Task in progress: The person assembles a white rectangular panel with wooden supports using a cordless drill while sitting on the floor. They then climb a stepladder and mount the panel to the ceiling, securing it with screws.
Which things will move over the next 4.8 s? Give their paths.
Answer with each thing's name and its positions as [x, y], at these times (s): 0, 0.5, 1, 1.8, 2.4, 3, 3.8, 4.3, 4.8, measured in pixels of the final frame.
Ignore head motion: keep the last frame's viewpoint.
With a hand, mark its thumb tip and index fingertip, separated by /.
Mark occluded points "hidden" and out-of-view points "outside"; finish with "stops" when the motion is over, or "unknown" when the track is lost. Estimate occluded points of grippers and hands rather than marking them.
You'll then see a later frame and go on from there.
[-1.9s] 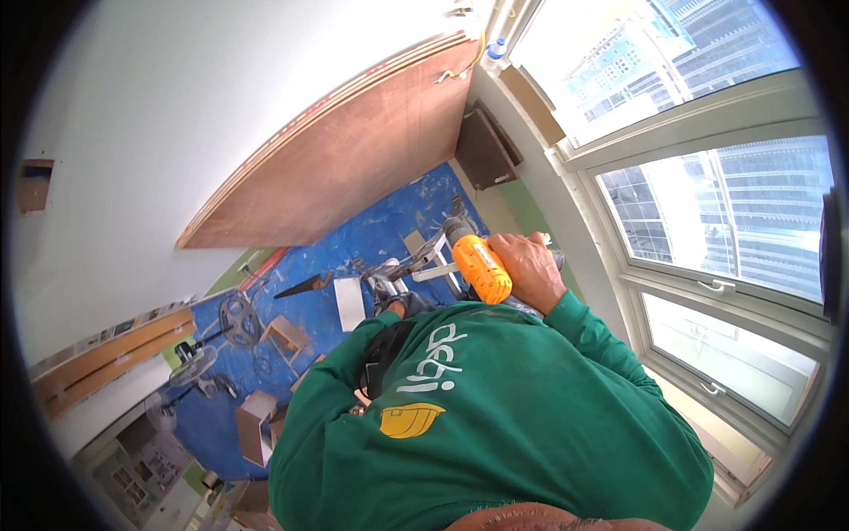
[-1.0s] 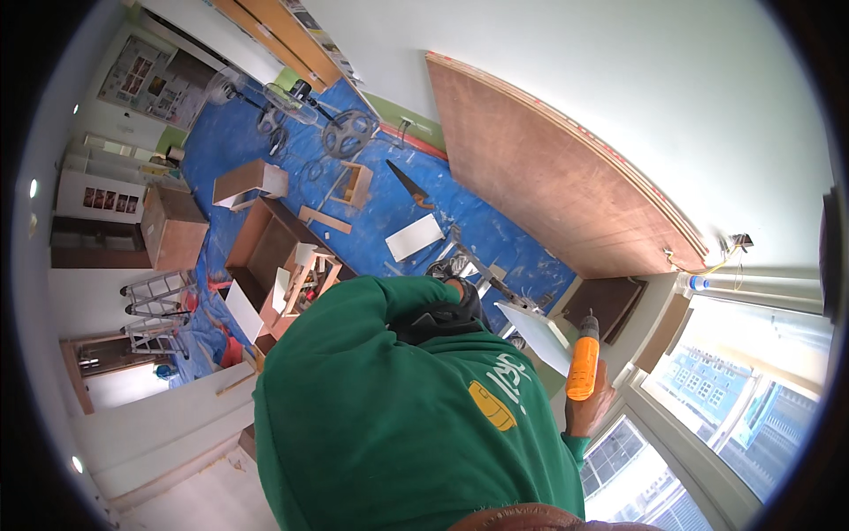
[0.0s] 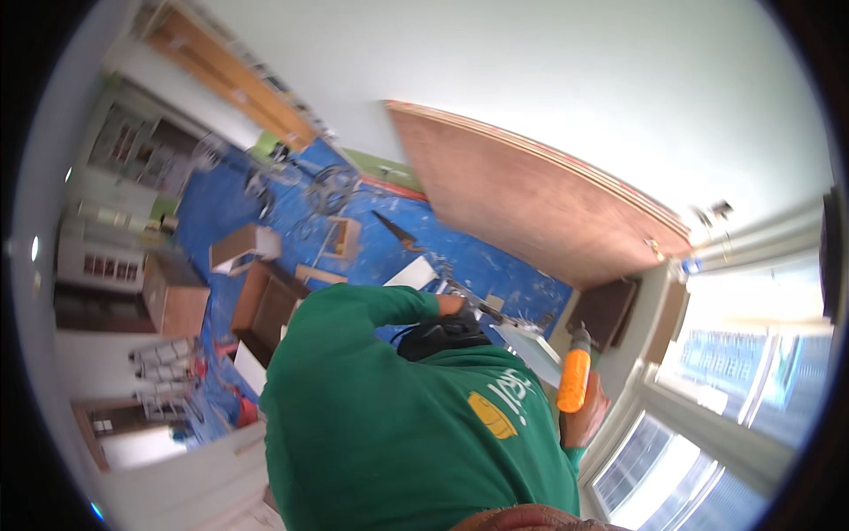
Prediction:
orange cordless drill: [574, 376] [576, 374] [567, 375] [595, 373] outside hidden hidden hidden hidden
white rectangular panel: [533, 353] [535, 352] [541, 350] [558, 354] [790, 372] hidden hidden hidden hidden
left hand: [462, 313]/[461, 313] [451, 319]/[454, 313] [456, 306]/[464, 307] [544, 349]/[548, 336] [774, 293]/[769, 291] unknown
right hand: [566, 383]/[581, 376] [569, 384]/[583, 377] [569, 383]/[583, 377] [596, 383]/[608, 378] outside unknown

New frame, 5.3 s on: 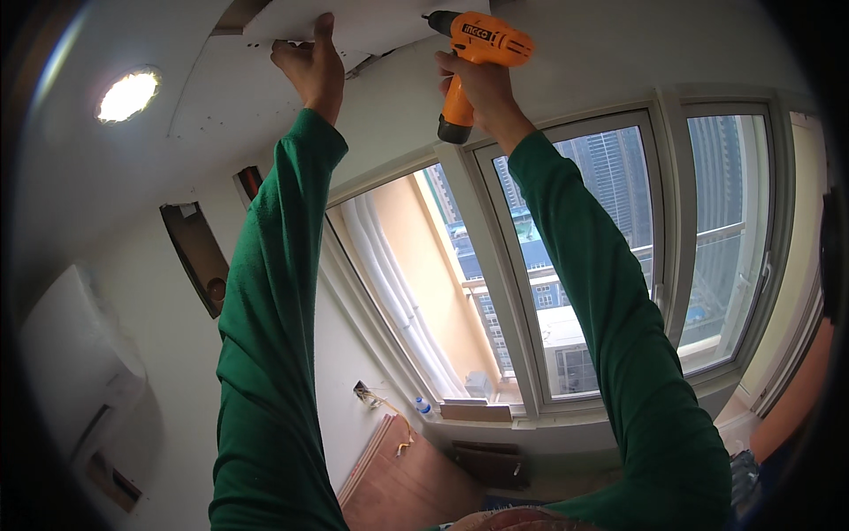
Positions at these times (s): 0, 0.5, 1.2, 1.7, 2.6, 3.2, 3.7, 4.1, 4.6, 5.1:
orange cordless drill: [483, 38] [476, 35] [471, 41] [473, 48] [472, 53] [501, 59] [500, 38] [502, 41] [490, 35] [489, 33]
white rectangular panel: [374, 20] [376, 25] [383, 16] [380, 10] [355, 28] [366, 30] [370, 8] [375, 8] [377, 8] outside
left hand: [330, 18]/[303, 29] [327, 6]/[297, 40] outside outside outside [364, 16]/outside [357, 12]/outside [356, 10]/outside [364, 12]/outside [371, 13]/[385, 2]
right hand: [436, 57]/[448, 58] [432, 56]/[442, 53] [425, 56]/[436, 57] [425, 58]/[436, 59] [430, 50]/[437, 49] [458, 62]/[466, 61] [452, 48]/[461, 47] [454, 50]/[461, 49] [437, 46]/[445, 45] [435, 44]/[444, 44]

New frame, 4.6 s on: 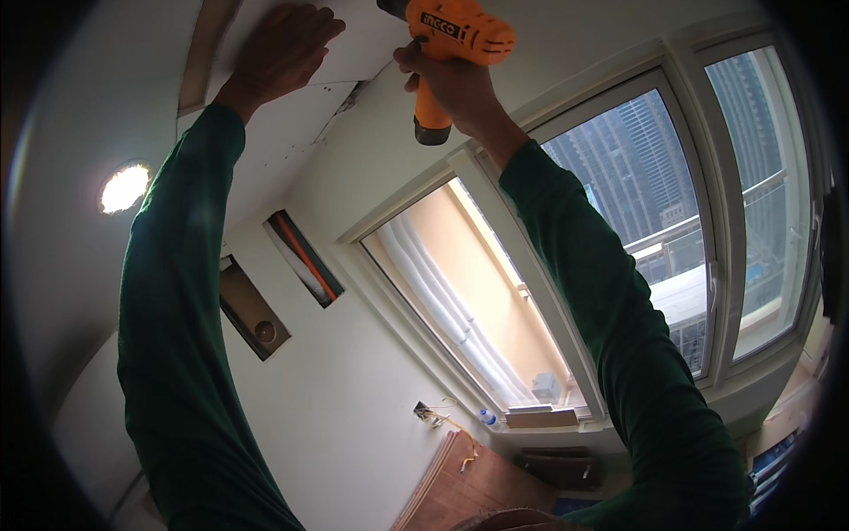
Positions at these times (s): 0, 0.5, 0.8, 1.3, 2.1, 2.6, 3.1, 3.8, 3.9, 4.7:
orange cordless drill: [451, 29] [449, 27] [448, 23] [446, 25] [447, 26] [477, 49] [478, 50] [477, 62] [476, 62] [475, 49]
white rectangular panel: [334, 37] [317, 24] [310, 19] [315, 12] [321, 3] [318, 10] [314, 45] [296, 43] [296, 43] [299, 13]
left hand: [322, 45]/[339, 23] [323, 46]/[332, 30] [338, 62]/[349, 51] [344, 26]/[346, 31] [351, 6]/[355, 17] [356, 6]/[353, 16] [341, 22]/[340, 18] [383, 45]/[380, 45] [382, 47]/[380, 46] [373, 26]/[397, 25]
right hand: [398, 59]/[408, 54] [395, 57]/[406, 54] [395, 54]/[408, 49] [396, 57]/[408, 54] [397, 57]/[408, 56] [430, 79]/[442, 77] [432, 70]/[440, 67] stops

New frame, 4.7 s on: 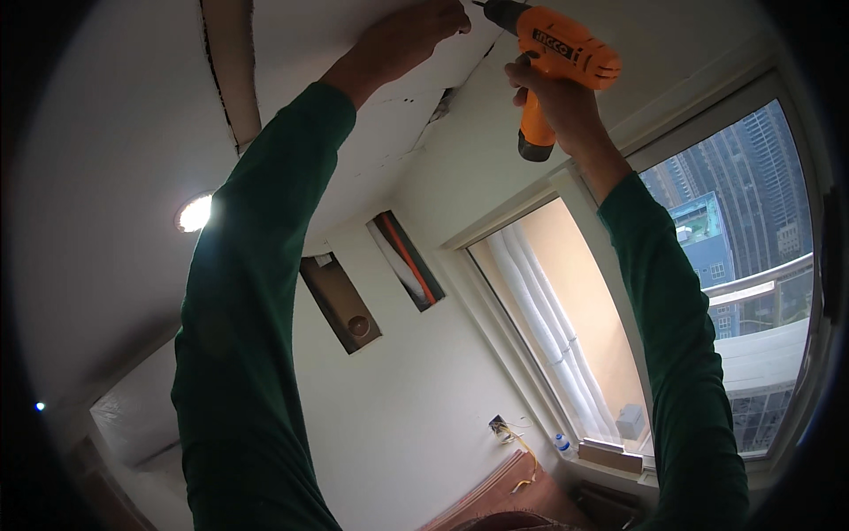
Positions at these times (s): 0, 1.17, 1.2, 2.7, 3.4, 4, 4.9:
orange cordless drill: [560, 48] [565, 43] [561, 46] [578, 71] [582, 90] [577, 86] [572, 82]
white rectangular panel: [348, 29] [366, 48] [365, 52] [357, 22] stops
left hand: [437, 30]/[464, 26] outside outside outside outside outside outside
right hand: [512, 73]/[518, 71] [514, 71]/[523, 68] [515, 73]/[524, 69] [520, 82]/[527, 80] [525, 99]/[531, 99] [523, 89]/[526, 89] [516, 84]/[521, 84]

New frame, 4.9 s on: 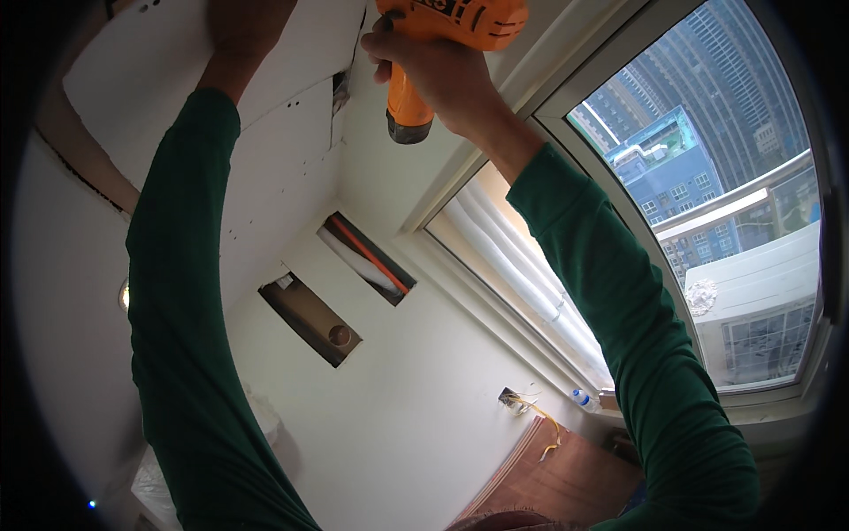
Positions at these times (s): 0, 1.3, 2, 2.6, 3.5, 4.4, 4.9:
right hand: [369, 48]/[378, 45] [363, 43]/[381, 37] [367, 44]/[379, 38] [359, 44]/[372, 39] [358, 42]/[365, 30] [366, 31]/[372, 23] [384, 23]/[388, 5]

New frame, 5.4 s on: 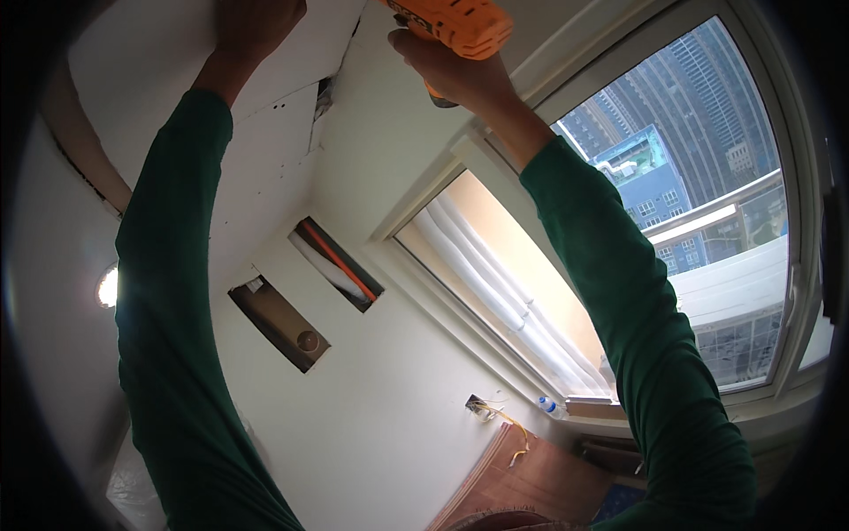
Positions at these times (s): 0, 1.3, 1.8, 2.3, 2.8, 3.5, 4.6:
orange cordless drill: [451, 21] [420, 14] [421, 24] [429, 20] [433, 18] [440, 6] outside
white rectangular panel: [186, 50] [202, 64] [199, 78] [199, 78] [199, 78] [199, 78] hidden
right hand: [401, 44]/[408, 31] [353, 47]/[362, 43] [353, 49]/[358, 45] [370, 44]/[374, 44] [383, 41]/[386, 41] [390, 39]/[398, 36] outside

